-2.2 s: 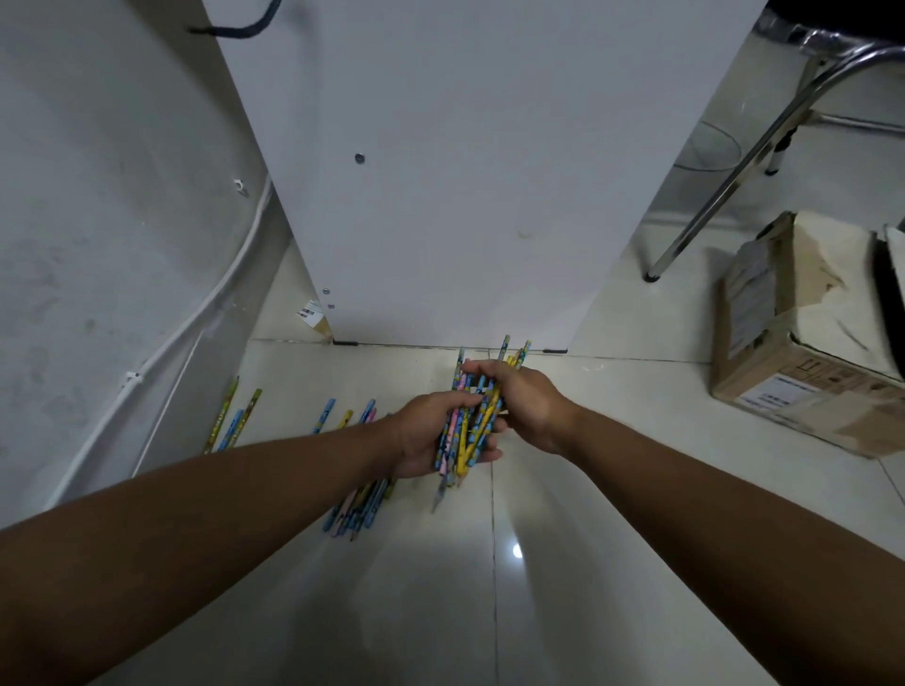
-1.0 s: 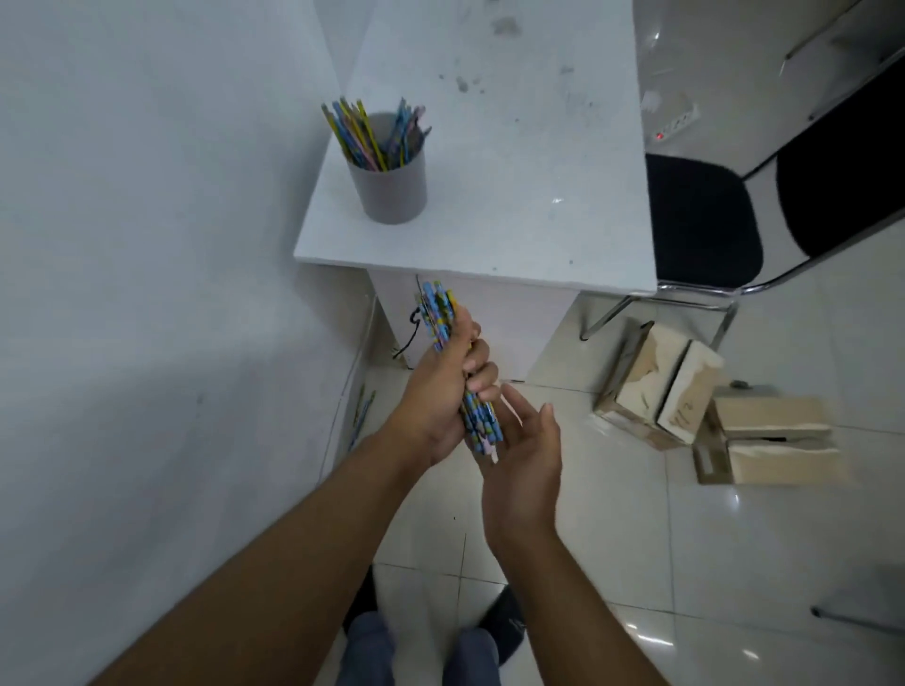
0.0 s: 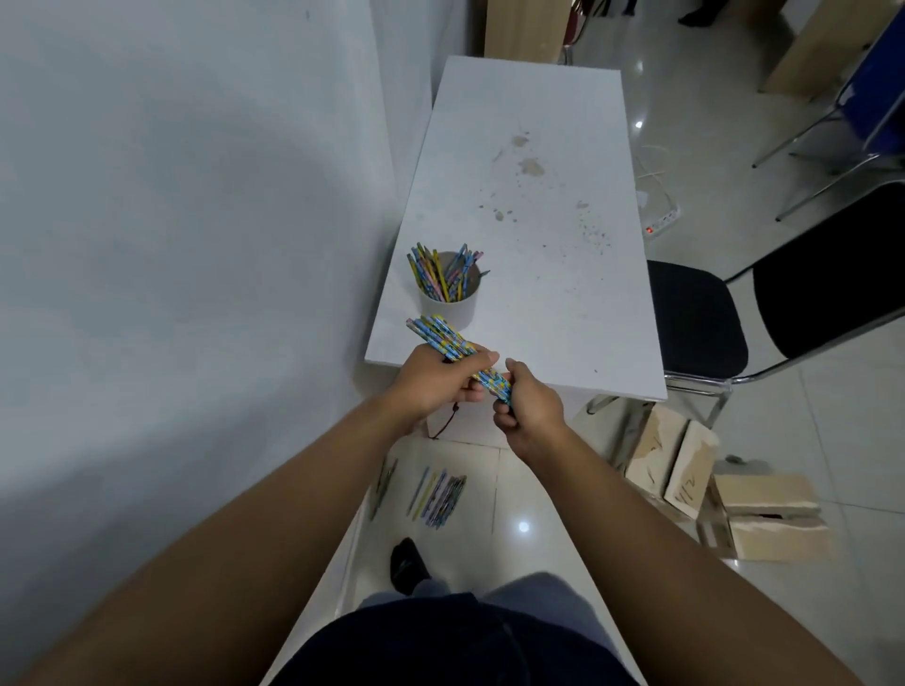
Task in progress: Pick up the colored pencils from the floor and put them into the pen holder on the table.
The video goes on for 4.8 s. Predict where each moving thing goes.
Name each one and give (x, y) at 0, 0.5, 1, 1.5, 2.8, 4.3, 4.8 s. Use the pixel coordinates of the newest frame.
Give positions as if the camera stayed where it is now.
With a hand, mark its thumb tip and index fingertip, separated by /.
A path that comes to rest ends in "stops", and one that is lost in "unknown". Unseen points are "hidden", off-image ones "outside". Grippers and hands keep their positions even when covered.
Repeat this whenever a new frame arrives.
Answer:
large bunch of colored pencils: (460, 356) (431, 265) (452, 271) (443, 275) (443, 275) hidden hidden
left hand: (494, 356)/(490, 362) (450, 259)/(444, 265) (462, 266)/(443, 259) (428, 267)/(426, 258) (447, 533)/(447, 520) (420, 517)/(420, 511) (433, 469)/(430, 470)
right hand: (507, 370)/(503, 386) (497, 317)/(482, 330) (514, 314)/(504, 322) (494, 316)/(489, 320) (572, 511)/(567, 498) (470, 521)/(469, 519) (462, 487)/(464, 494)

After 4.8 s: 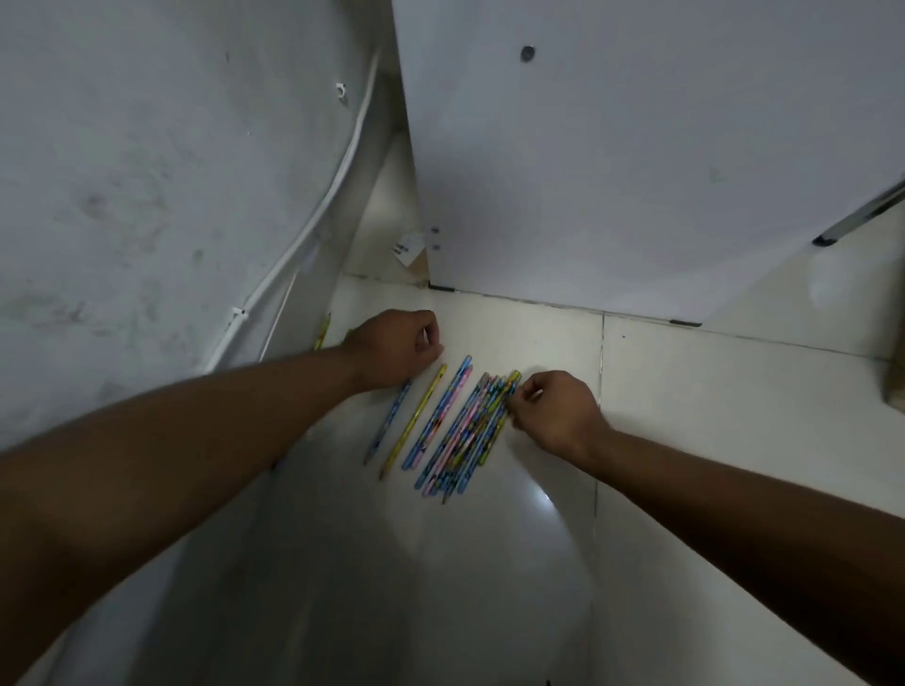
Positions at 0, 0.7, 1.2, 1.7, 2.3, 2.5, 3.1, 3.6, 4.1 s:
bunch of blue and pink pencils: (454, 429) (453, 429) (466, 438) (479, 421) (459, 403) (451, 400) (466, 369) (431, 398) hidden
small bunch of blue and yellow pencils: (489, 430) (497, 420) (548, 401) (563, 421) (551, 409) (548, 406) (569, 363) (603, 407) hidden
left hand: (438, 349)/(428, 350) (465, 404)/(441, 390) (488, 416)/(456, 396) (472, 414)/(472, 413) (474, 394)/(467, 385) (475, 367)/(465, 380) (500, 325)/(497, 348) (439, 300)/(466, 347) unknown
right hand: (512, 397)/(517, 413) (477, 410)/(493, 416) (541, 369)/(538, 383) (547, 390)/(547, 412) (506, 415)/(540, 419) (507, 407)/(533, 418) (563, 342)/(546, 348) (549, 343)/(596, 394) unknown

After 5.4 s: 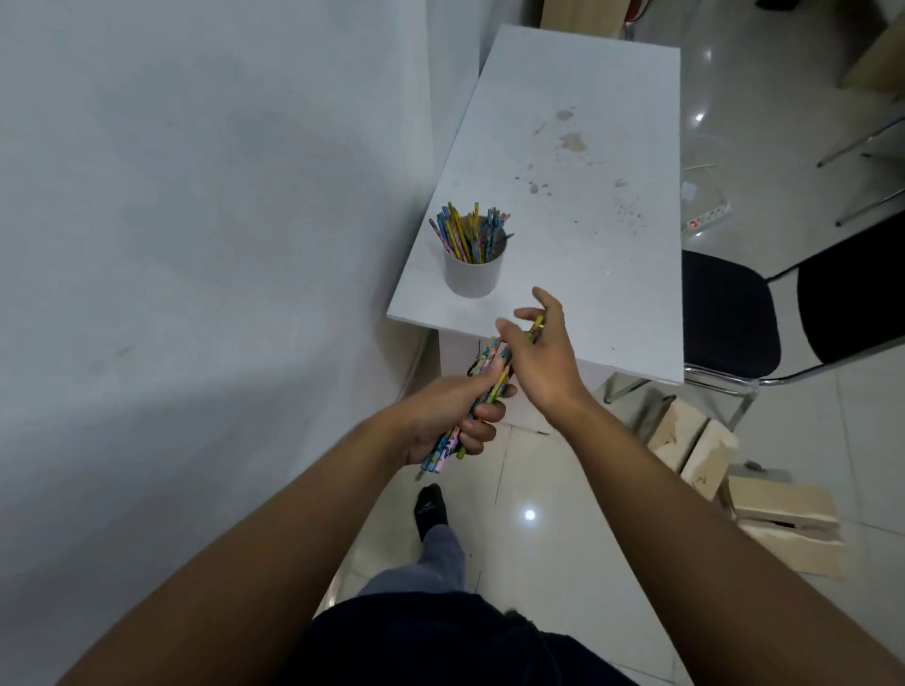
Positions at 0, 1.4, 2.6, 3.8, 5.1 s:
bunch of blue and pink pencils: (465, 409) (467, 201) (467, 226) hidden hidden
small bunch of blue and yellow pencils: (501, 382) (472, 205) (469, 228) hidden hidden
left hand: (506, 358)/(508, 395) (488, 195)/(478, 210) (456, 218)/(435, 203) (426, 483)/(422, 475) (397, 473)/(392, 463)
right hand: (502, 318)/(523, 295) (538, 247)/(515, 259) (520, 252)/(504, 258) (540, 520)/(537, 503) (450, 473)/(455, 470)

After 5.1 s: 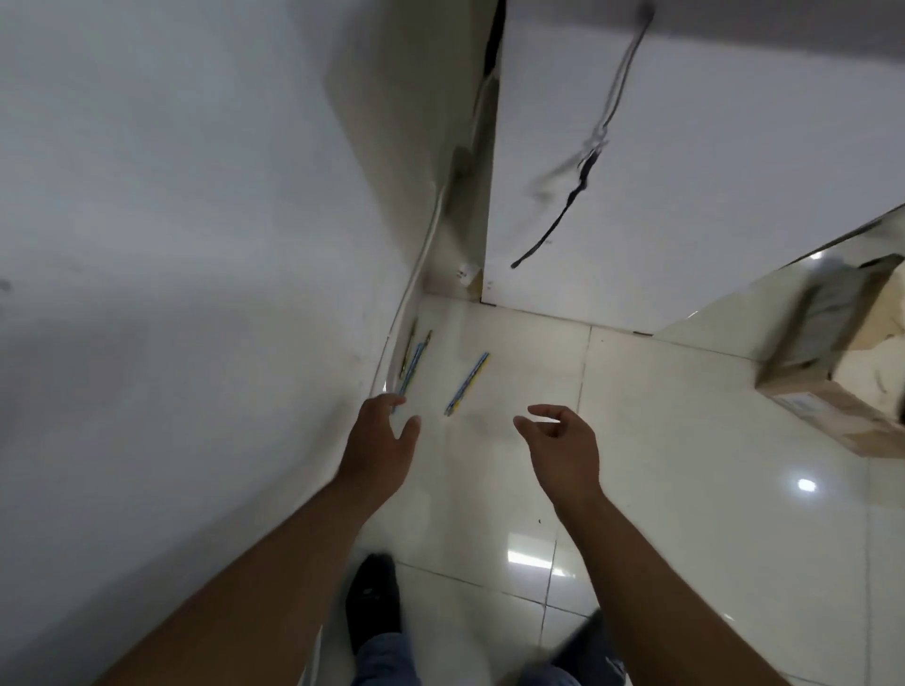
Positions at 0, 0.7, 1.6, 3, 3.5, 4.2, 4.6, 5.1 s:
three yellow and blue pencils: (413, 362) (415, 357) (424, 385) hidden hidden hidden hidden hidden
left hand: (414, 419)/(404, 401) (420, 371)/(410, 356) (429, 394)/(427, 393) unknown
right hand: (519, 417)/(528, 411) (466, 386)/(477, 397) (466, 385)/(472, 386) unknown

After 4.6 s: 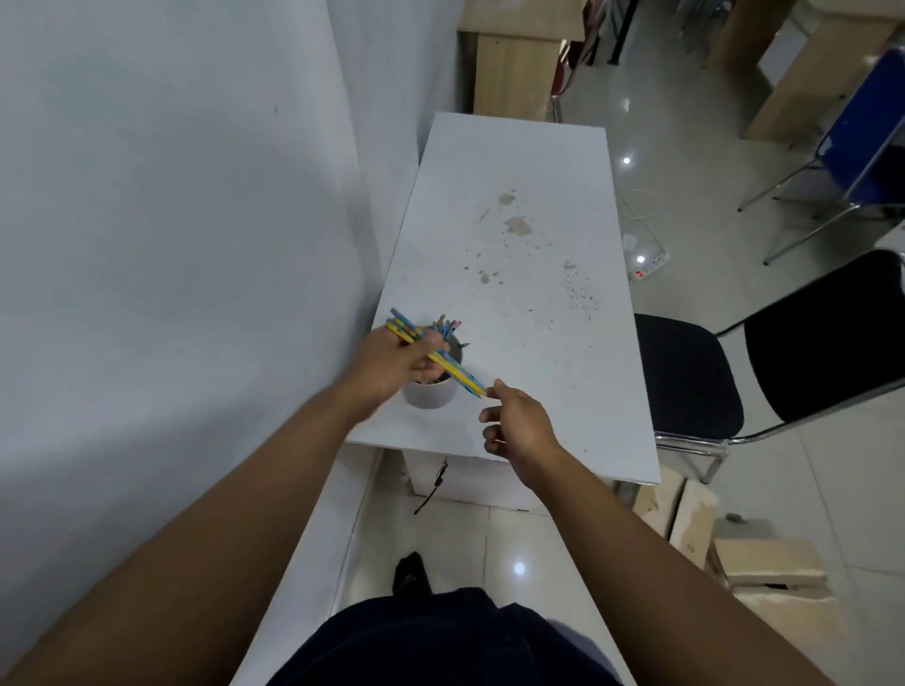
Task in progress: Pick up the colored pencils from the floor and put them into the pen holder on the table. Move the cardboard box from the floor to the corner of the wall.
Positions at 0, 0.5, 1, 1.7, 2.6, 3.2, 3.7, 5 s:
left hand: (437, 338)/(443, 347) (445, 337)/(443, 336) (456, 350)/(433, 311) (459, 352)/(430, 315) (544, 425)/(533, 399) (806, 672)/(775, 615) (859, 586)/(817, 540) (687, 503)/(652, 493)
right hand: (498, 385)/(484, 401) (517, 355)/(506, 359) (517, 328)/(507, 332) (521, 336)/(513, 339) (662, 466)/(673, 454) outside outside (724, 520)/(737, 529)

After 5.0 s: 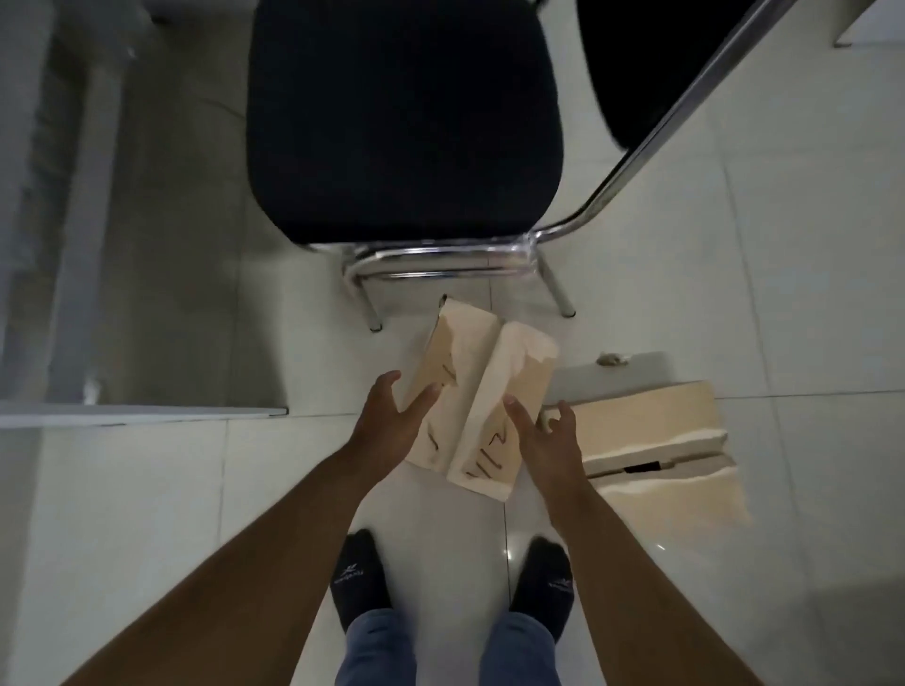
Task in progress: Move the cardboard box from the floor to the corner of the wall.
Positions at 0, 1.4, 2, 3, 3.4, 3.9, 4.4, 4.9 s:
cardboard box with torn top and handwriting: (478, 399) (390, 482) outside outside outside outside outside outside
left hand: (437, 382)/(398, 368) (275, 514)/(229, 534) outside unknown
right hand: (509, 400)/(555, 402) (380, 505)/(482, 372) outside outside outside outside outside outside

